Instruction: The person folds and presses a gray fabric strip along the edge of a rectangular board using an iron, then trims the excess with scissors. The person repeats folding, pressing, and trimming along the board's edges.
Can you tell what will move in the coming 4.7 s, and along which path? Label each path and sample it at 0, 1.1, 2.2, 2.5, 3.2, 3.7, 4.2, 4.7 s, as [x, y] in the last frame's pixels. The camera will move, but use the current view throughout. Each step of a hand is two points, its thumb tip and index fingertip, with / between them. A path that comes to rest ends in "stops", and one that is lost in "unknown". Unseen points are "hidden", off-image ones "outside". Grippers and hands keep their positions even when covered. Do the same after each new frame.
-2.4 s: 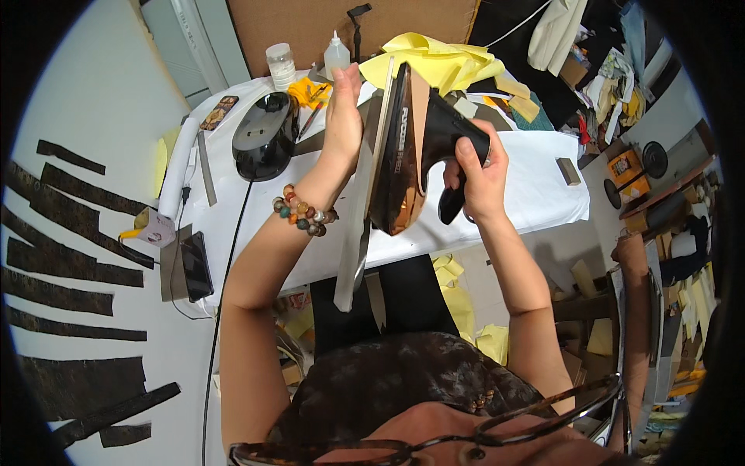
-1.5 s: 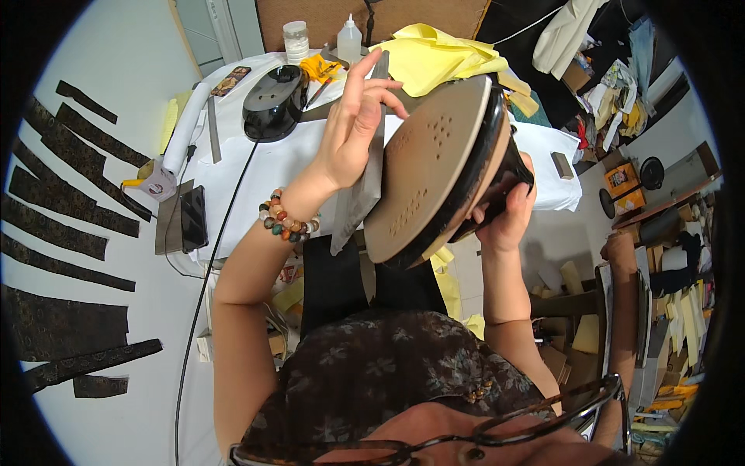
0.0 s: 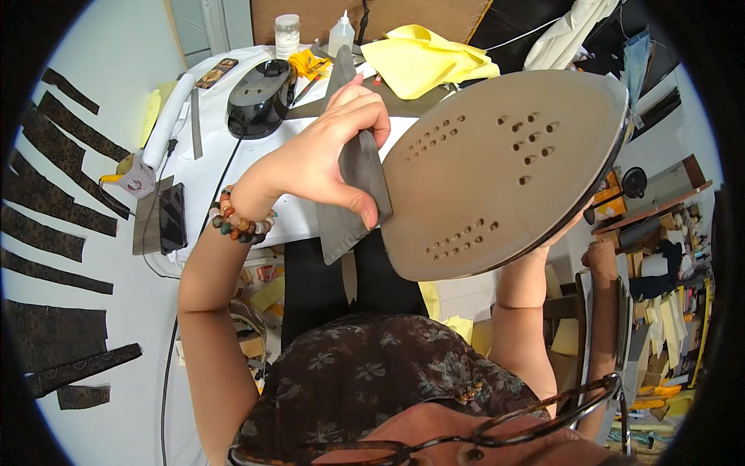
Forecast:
black and gold cordless iron: [503, 175] [478, 153] [451, 145] [487, 170] [441, 197] [398, 194] [455, 184] [465, 212]
rectangular board covered in gray fabric: [350, 169] [346, 159] [358, 171] [359, 180] [330, 157] [308, 140] [322, 156] [328, 153]
left hand: [366, 238]/[369, 143] [359, 223]/[370, 118] [341, 50]/[356, 85] [353, 65]/[339, 97] [359, 235]/[338, 167] [355, 220]/[336, 141] [359, 229]/[339, 148] [395, 202]/[373, 162]
right hand: [588, 192]/[551, 136] [570, 165]/[526, 123] [521, 143]/[498, 128] [557, 179]/[527, 154] [516, 188]/[478, 147] [439, 159]/[431, 146] [545, 189]/[503, 149] [521, 262]/[524, 213]

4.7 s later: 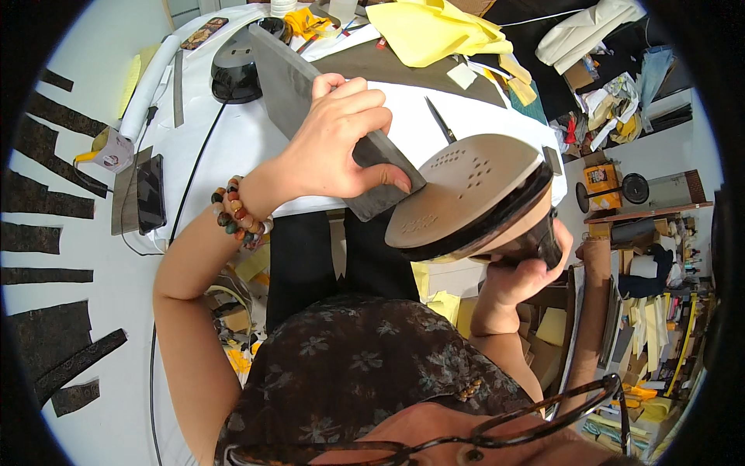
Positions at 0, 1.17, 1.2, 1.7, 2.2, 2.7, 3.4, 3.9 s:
black and gold cordless iron: [477, 206] [467, 148] [471, 144] [462, 145] [490, 166] [461, 135] outside [242, 35]
rectangular board covered in gray fabric: [324, 126] [341, 126] [342, 127] [344, 127] [343, 126] [347, 124] [279, 158] [265, 186]
left hand: [398, 188]/[377, 139] [379, 220]/[390, 111] [379, 219]/[391, 111] [387, 212]/[411, 93] [381, 215]/[397, 105] [382, 217]/[401, 107] [245, 115]/[238, 93] [217, 202]/[213, 180]
right hand: [534, 275]/[539, 215] [553, 157]/[512, 112] [557, 156]/[513, 110] [563, 136]/[518, 70] [584, 165]/[538, 117] [555, 147]/[516, 110] [451, 13]/outside [254, 17]/[229, 17]

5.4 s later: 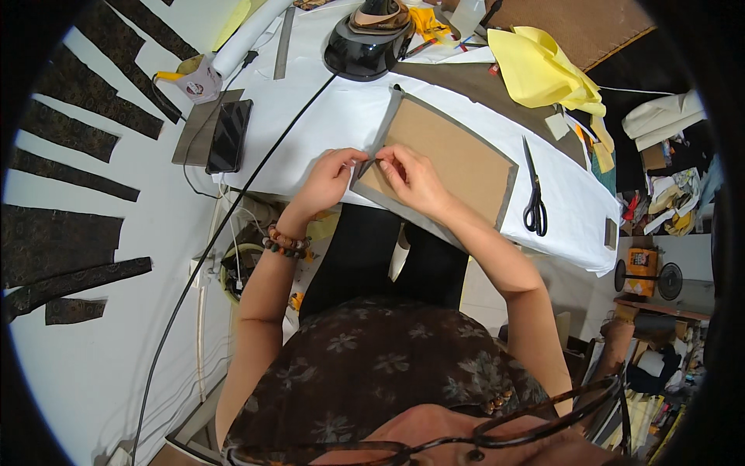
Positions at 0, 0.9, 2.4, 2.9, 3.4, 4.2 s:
left hand: [348, 165]/[363, 157] [344, 165]/[339, 174] [352, 166]/[342, 174] [349, 165]/[343, 174] [351, 164]/[341, 174] [356, 169]/[348, 182]
right hand: [383, 163]/[382, 156] [381, 165]/[382, 163] [372, 186]/[363, 184] [370, 167]/[365, 156] [365, 190]/[359, 187] [360, 188]/[358, 173]

